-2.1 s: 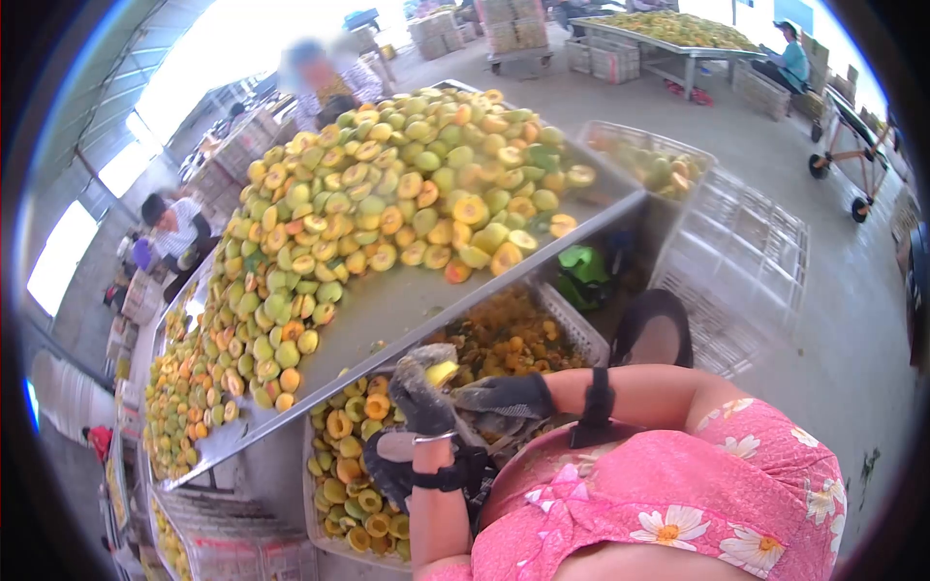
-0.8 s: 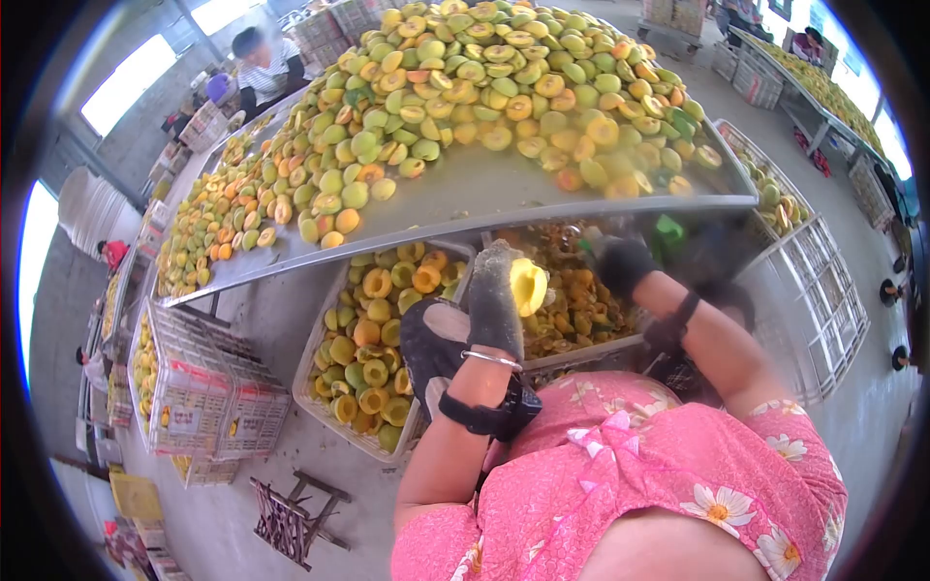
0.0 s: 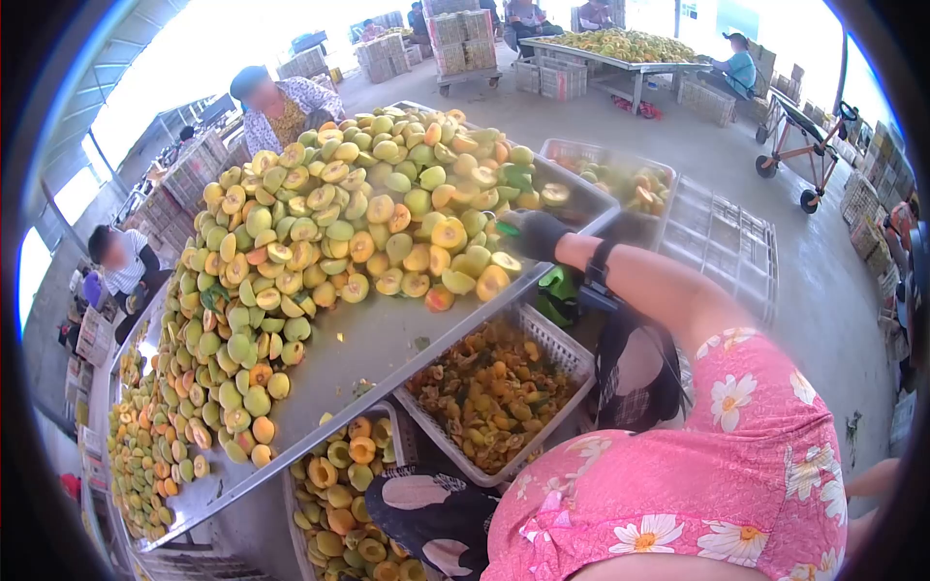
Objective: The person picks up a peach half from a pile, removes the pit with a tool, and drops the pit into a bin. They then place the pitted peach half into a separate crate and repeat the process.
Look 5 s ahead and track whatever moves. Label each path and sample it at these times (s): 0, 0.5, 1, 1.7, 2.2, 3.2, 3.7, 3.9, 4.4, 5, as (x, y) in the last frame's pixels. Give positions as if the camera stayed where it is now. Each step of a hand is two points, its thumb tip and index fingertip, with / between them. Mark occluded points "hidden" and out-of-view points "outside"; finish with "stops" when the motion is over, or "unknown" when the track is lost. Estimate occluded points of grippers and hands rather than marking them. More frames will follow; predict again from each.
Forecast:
green-handled pitting tool: (506, 228) (478, 228) (451, 206) (475, 174) (425, 231) (478, 366) (447, 401) (449, 404) (464, 419) (473, 405)
orange-fleshed peach half: hidden hidden hidden (357, 348) (357, 348) (336, 363) (411, 398) (421, 402) (439, 409) (416, 407)
left hand: (320, 531)/(308, 536) (311, 476)/(290, 479) (289, 428)/(262, 421) (308, 396)/(294, 392) (307, 408)/(294, 400) (337, 355)/(323, 350) (406, 391)/(409, 373) (409, 396)/(414, 376) (395, 399)/(438, 384) (378, 408)/(409, 380)
right hand: (504, 242)/(501, 223) (467, 239)/(477, 226) (450, 220)/(449, 204) (469, 187)/(475, 177) (424, 248)/(428, 232) (483, 383)/(482, 366) (454, 413)/(444, 387) (456, 416)/(444, 390) (473, 432)/(470, 421) (482, 405)/(481, 429)

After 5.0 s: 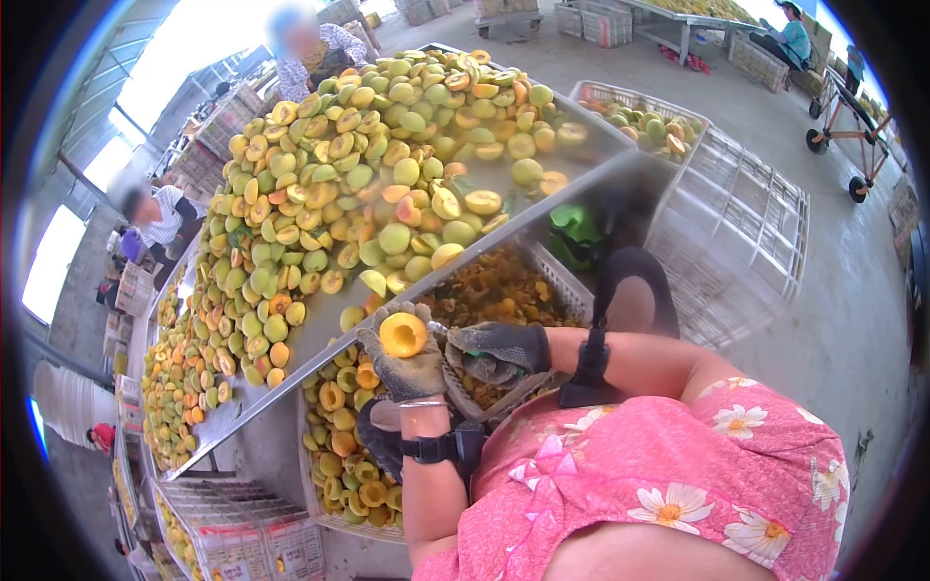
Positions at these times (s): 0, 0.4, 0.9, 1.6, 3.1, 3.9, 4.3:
green-handled pitting tool: (445, 334) (448, 295) (454, 335) (506, 327) (453, 320) (443, 330) (446, 344)
orange-fleshed peach half: (403, 334) (428, 332) (434, 345) (333, 465) hidden hidden hidden
yellow peach half: (373, 282) (373, 282) (373, 282) (373, 282) (366, 302) (424, 326) (429, 334)
left hand: (360, 330)/(390, 306) (406, 330)/(419, 311) (411, 340)/(413, 328) (323, 465)/(312, 459) (370, 298)/(357, 290) (407, 317)/(417, 305) (397, 320)/(424, 316)
right hand: (452, 335)/(451, 359) (452, 308)/(446, 309) (466, 339)/(467, 335) (505, 336)/(510, 322) (459, 333)/(460, 324) (442, 346)/(438, 333) (445, 358)/(442, 354)

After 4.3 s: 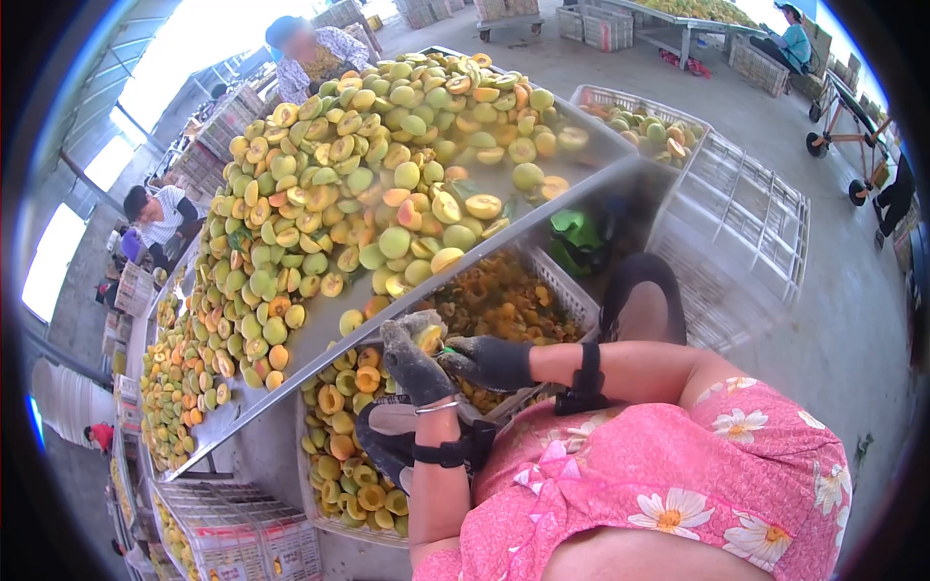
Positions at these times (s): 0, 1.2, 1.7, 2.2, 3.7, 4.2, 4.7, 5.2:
green-handled pitting tool: (446, 349) (441, 329) (495, 335) (492, 344) (439, 354) (439, 366) (452, 335) (466, 323)
yellow peach half: (429, 338) (436, 358) hidden hidden hidden hidden hidden hidden
yellow-green peach half: (352, 321) (352, 321) (352, 321) (335, 313) (418, 343) (432, 348) (415, 348) (438, 368)
left hand: (397, 324)/(423, 320) (410, 346)/(416, 341) (348, 466)/(338, 465) (357, 319)/(332, 307) (391, 334)/(414, 320) (398, 328)/(430, 331) (379, 339)/(403, 321) (406, 353)/(417, 348)
right hand: (445, 362)/(442, 358) (463, 339)/(464, 326) (501, 346)/(505, 333) (491, 357)/(491, 342) (439, 366)/(437, 360) (452, 368)/(441, 389) (458, 348)/(452, 355) (480, 336)/(478, 324)

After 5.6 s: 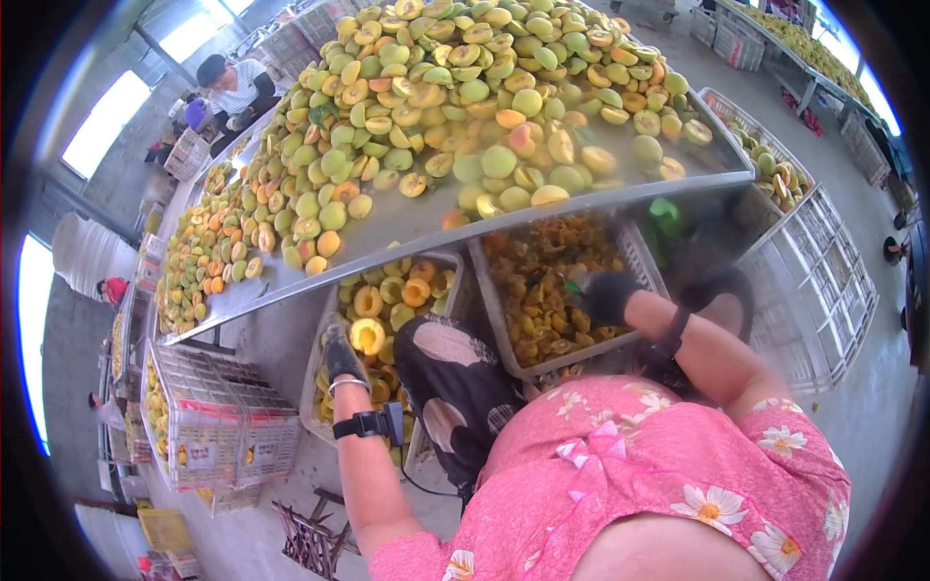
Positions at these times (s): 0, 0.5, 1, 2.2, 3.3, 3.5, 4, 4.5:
green-handled pitting tool: (571, 286) (554, 288) (551, 265) (549, 294) (550, 307) (552, 290) (548, 287) (546, 245)
orange-red peach half: (455, 219) (454, 209) (445, 204) (542, 279) hidden hidden hidden hidden
yellow peach half: hidden hidden hidden hidden hidden hidden (451, 177) (500, 214)
left hand: (333, 319)/(344, 317) (468, 219)/(445, 203) (433, 196)/(434, 193) (524, 245)/(539, 256) (464, 207)/(460, 179) (450, 212)/(440, 191) (470, 215)/(445, 189) (481, 211)/(495, 195)
right hand: (570, 299)/(577, 283) (557, 301)/(558, 285) (558, 279)/(561, 270) (554, 301)/(548, 320) (553, 312)/(543, 325) (554, 291)/(539, 303) (548, 291)/(537, 292) (550, 259)/(539, 250)

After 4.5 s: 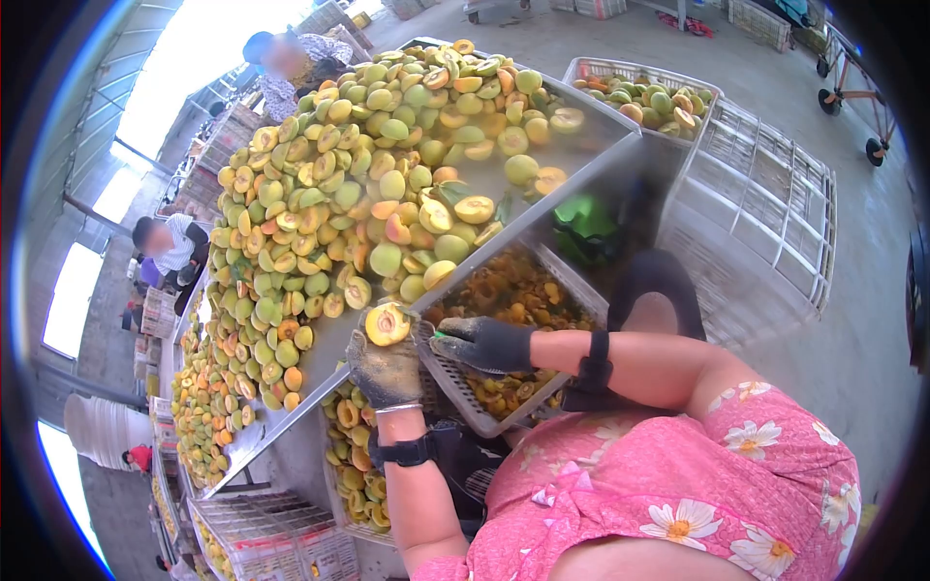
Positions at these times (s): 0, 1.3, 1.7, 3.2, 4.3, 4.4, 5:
green-handled pitting tool: (436, 334) (449, 361) (439, 370) (500, 344) (482, 377) (481, 379) (468, 355)
yellow peach half: (387, 324) (427, 350) (439, 356) (347, 414) hidden hidden hidden
left hand: (368, 331)/(377, 308) (381, 337)/(415, 328) (401, 332)/(438, 334) (334, 408)/(324, 396) (317, 413)/(299, 413) (327, 380)/(313, 373) (384, 300)/(378, 299)
right hand: (440, 348)/(435, 339) (445, 374)/(444, 366) (449, 371)/(453, 399) (499, 358)/(503, 341) (481, 389)/(485, 374) (482, 392)/(486, 376) (477, 358)/(474, 353)

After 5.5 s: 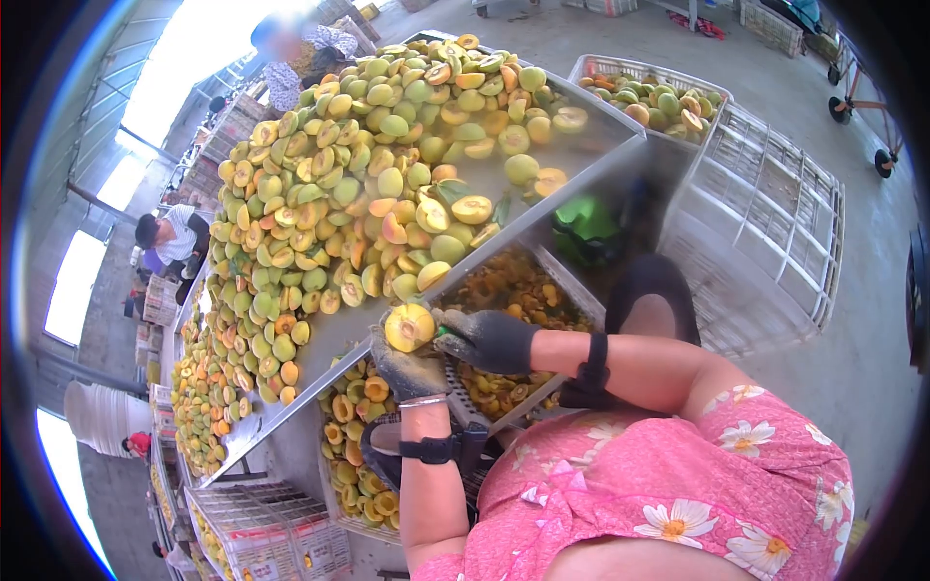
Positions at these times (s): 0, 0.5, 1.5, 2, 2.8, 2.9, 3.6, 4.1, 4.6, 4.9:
green-handled pitting tool: (440, 331) (447, 330) (442, 351) (450, 350) (501, 358) (497, 365) (479, 372) (439, 345) (439, 327) (442, 332)
yellow-green peach half: (408, 327) (433, 325) (434, 340) (423, 365) (332, 481) hidden hidden hidden hidden hidden
pale yellow-green peach half: (352, 290) (352, 290) (352, 290) (352, 290) (352, 290) (352, 290) (339, 278) (348, 317) (417, 328) (423, 330)
left hand: (372, 327)/(395, 302) (414, 314)/(427, 301) (387, 319)/(427, 308) (384, 349)/(417, 333) (318, 476)/(316, 476) (352, 488)/(342, 495) (353, 298)/(342, 273) (344, 312)/(342, 302) (408, 316)/(409, 306) (399, 320)/(413, 309)
right hand: (444, 343)/(446, 329) (448, 341)/(447, 335) (461, 360)/(450, 381) (449, 364)/(447, 346) (504, 374)/(509, 355) (496, 379)/(505, 363) (482, 385)/(484, 366) (446, 359)/(445, 347) (441, 342)/(439, 323) (444, 346)/(447, 333)

